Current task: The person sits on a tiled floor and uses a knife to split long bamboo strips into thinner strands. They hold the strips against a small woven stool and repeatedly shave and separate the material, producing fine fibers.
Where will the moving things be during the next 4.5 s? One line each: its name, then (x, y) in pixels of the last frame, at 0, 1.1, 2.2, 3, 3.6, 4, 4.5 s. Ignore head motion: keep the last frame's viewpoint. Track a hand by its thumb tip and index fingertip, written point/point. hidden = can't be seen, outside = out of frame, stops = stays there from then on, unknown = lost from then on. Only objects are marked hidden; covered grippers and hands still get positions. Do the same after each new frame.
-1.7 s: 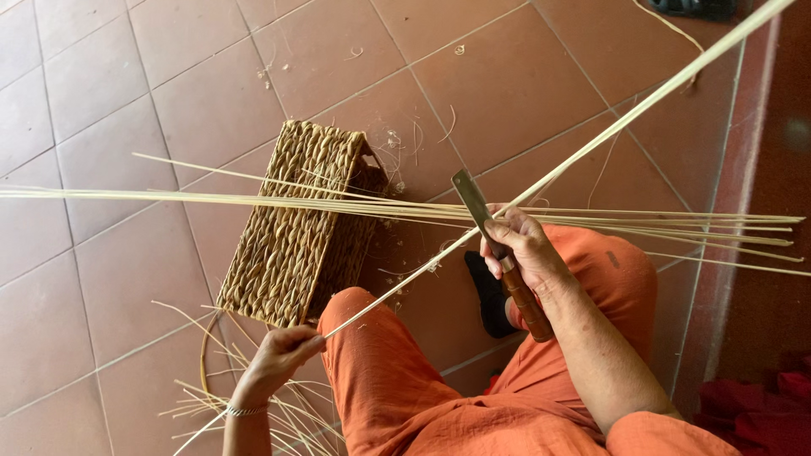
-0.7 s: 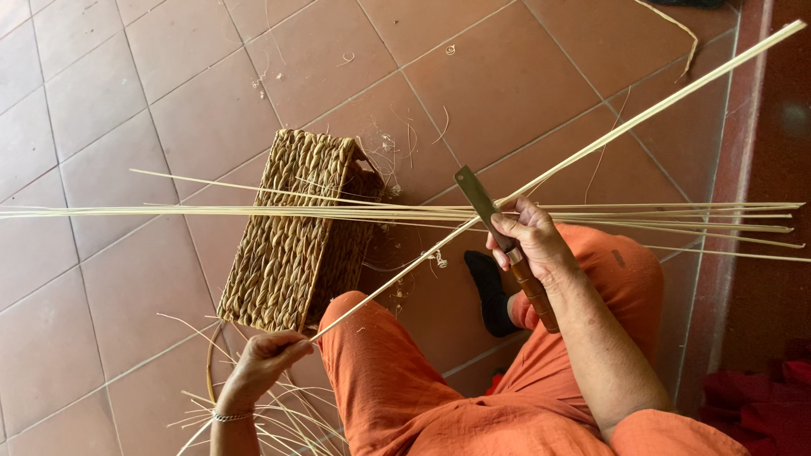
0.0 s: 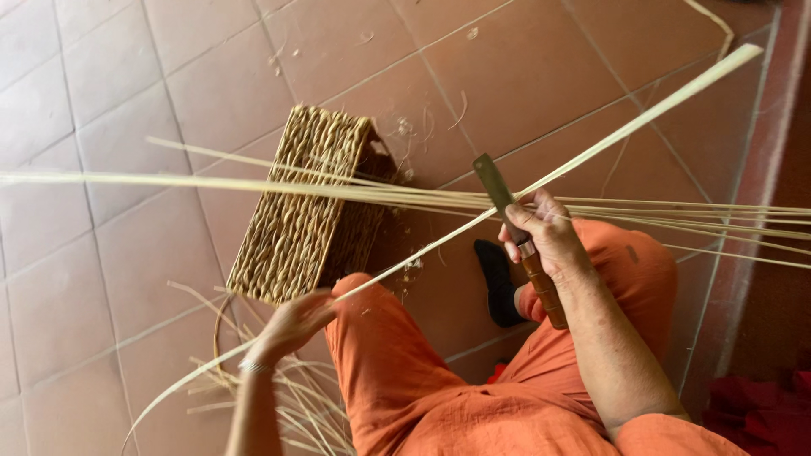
wooden-handled knife: (521, 241) (557, 226) (540, 231) (511, 250) (514, 257) (527, 248) (540, 238)
single long bamboo strip: (456, 233) (458, 232) (443, 223) (460, 242) (448, 254) (412, 279) (389, 291)
left hand: (343, 309)/(343, 294) (411, 218)/(424, 214) (368, 179)/(375, 188) (450, 247)/(445, 239) (439, 262)/(440, 261) (409, 285)/(413, 284) (383, 299)/(386, 297)
right hand: (510, 204)/(511, 202) (552, 192)/(553, 191) (533, 196)/(533, 193) (499, 217)/(501, 216) (502, 228)/(498, 229) (517, 219)/(515, 216) (532, 206)/(534, 204)

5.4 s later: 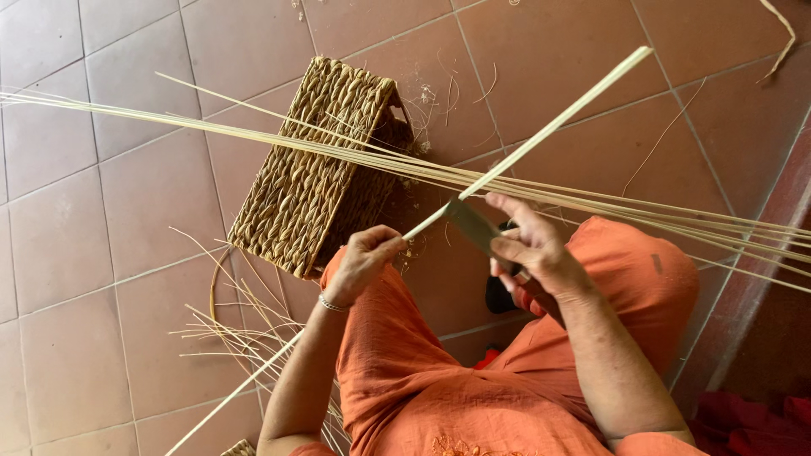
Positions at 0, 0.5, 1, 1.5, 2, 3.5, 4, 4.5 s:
wooden-handled knife: (504, 258) (489, 258) (487, 255) (483, 253) (484, 246) (492, 215) (512, 220) (675, 206)
single long bamboo strip: (407, 237) (441, 248) (450, 249) (448, 253) (440, 255) (450, 244) (450, 240) (406, 269)
left hand: (405, 238)/(411, 241) (432, 261)/(442, 255) (445, 248)/(453, 252) (440, 250)/(447, 260) (431, 253)/(439, 263) (443, 243)/(447, 252) (444, 242)/(449, 246) (407, 267)/(410, 271)
right hand: (499, 240)/(492, 199) (477, 242)/(464, 225) (481, 247)/(467, 217) (480, 248)/(482, 200) (485, 245)/(496, 191) (485, 233)/(496, 192) (506, 230)/(506, 190) (725, 145)/(717, 138)

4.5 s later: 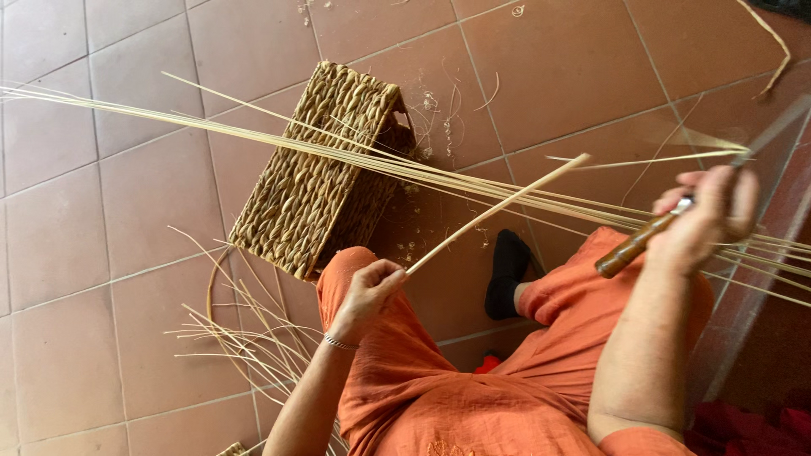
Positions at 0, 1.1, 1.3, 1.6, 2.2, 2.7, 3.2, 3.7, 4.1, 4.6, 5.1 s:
wooden-handled knife: (672, 215) (436, 276) (435, 271) (473, 244) (443, 266) (452, 263) (449, 270) (473, 259) (441, 285) (449, 269) (499, 274)
single long bamboo strip: (408, 272) (370, 285) (374, 297) (360, 320) (373, 308) (374, 322) (371, 326) (356, 339) (355, 342) (352, 351) (332, 351)
left hand: (409, 270)/(412, 273) (378, 277)/(384, 276) (383, 288)/(393, 288) (379, 300)/(388, 302) (413, 262)/(420, 257) (413, 278)/(421, 279) (404, 286)/(412, 293) (400, 293)/(408, 298) (413, 278)/(423, 278) (408, 291)/(417, 293) (400, 270)/(401, 271)
right hand: (720, 158)/(712, 152) (425, 275)/(423, 231) (423, 276)/(416, 242) (465, 239)/(459, 207) (429, 274)/(418, 244) (441, 276)/(425, 241) (440, 284)/(423, 253) (465, 265)/(453, 248) (430, 299)/(409, 261) (441, 282)/(421, 243) (491, 241)/(476, 183)

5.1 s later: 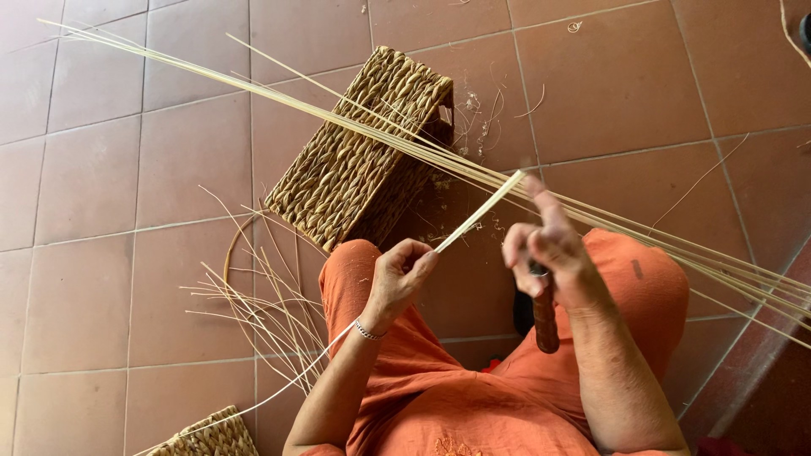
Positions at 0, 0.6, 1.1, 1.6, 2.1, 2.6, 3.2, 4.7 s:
wooden-handled knife: (540, 269) (496, 262) (570, 238) (547, 260) (566, 246) (473, 292) (455, 283) (447, 297)
single long bamboo strip: (355, 323) (365, 320) (344, 309) (345, 305) (271, 289) (249, 310) (230, 327) (226, 339)
left hand: (433, 256)/(433, 257) (442, 243)/(451, 247) (437, 240)/(436, 241) (438, 243)/(439, 243) (396, 232)/(399, 230) (401, 250)/(408, 240) (402, 259)/(404, 251) (401, 267)/(401, 260)
right hand: (541, 233)/(527, 179) (480, 262)/(476, 213) (594, 210)/(576, 155) (545, 229)/(537, 182) (586, 209)/(566, 159) (455, 268)/(433, 232) (449, 241)/(417, 223) (442, 258)/(404, 245)

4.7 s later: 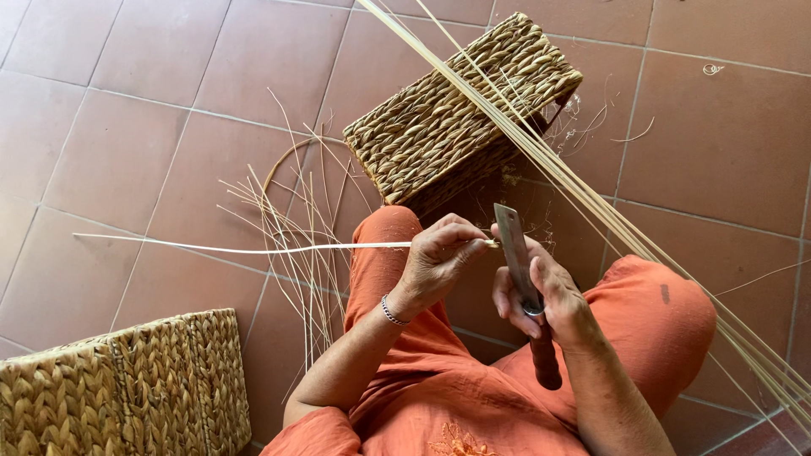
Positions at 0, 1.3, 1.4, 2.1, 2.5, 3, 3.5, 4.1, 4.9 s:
wooden-handled knife: (528, 296) (523, 301) (523, 301) (518, 303) (515, 304) (512, 295) (517, 305) stops
single long bamboo strip: (291, 251) (298, 250) (298, 249) (291, 249) (287, 249) (286, 267) (284, 263) (285, 256) (286, 249)
left hand: (483, 248)/(484, 241) (483, 254)/(484, 248) (483, 254)/(483, 249) (482, 260)/(481, 255) (482, 258)/(480, 252) (479, 253)/(482, 250) (477, 262)/(481, 256) (482, 269)/(480, 264) (481, 274)/(479, 271)
right hand: (543, 256)/(498, 227) (535, 265)/(497, 261) (534, 265)/(496, 262) (529, 266)/(490, 258) (526, 262)/(489, 256) (528, 263)/(486, 249) (532, 273)/(486, 261) (535, 279)/(490, 259) (532, 281)/(489, 267)

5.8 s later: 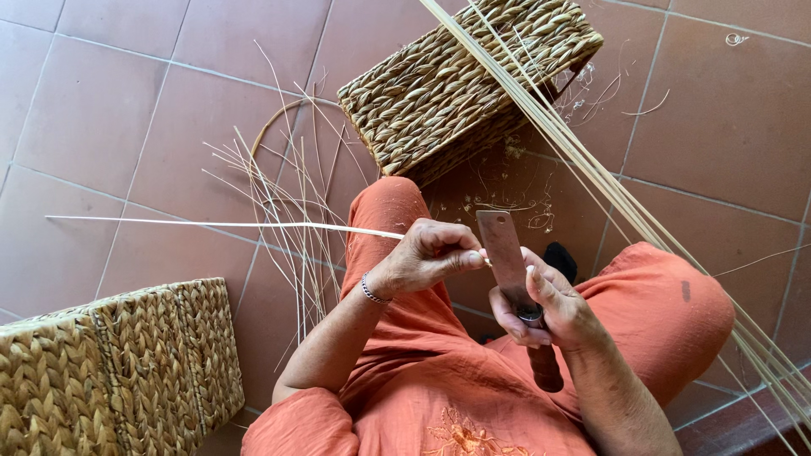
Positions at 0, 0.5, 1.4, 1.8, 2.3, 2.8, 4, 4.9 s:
single long bamboo strip: (272, 225) (265, 213) (271, 214) (271, 210) (272, 219) (278, 236) (266, 263) (288, 238)
left hand: (481, 262)/(477, 261) (476, 267)/(470, 267) (475, 266)/(474, 267) (476, 268)/(471, 266) (479, 269)/(472, 265) (480, 256)/(481, 252) (495, 256)/(493, 253) (494, 256)/(492, 251)
right hand: (538, 268)/(487, 251) (522, 271)/(492, 271) (535, 274)/(482, 262) (530, 277)/(490, 274) (521, 282)/(491, 277) (546, 267)/(495, 242) (552, 260)/(500, 251) (551, 258)/(502, 248)

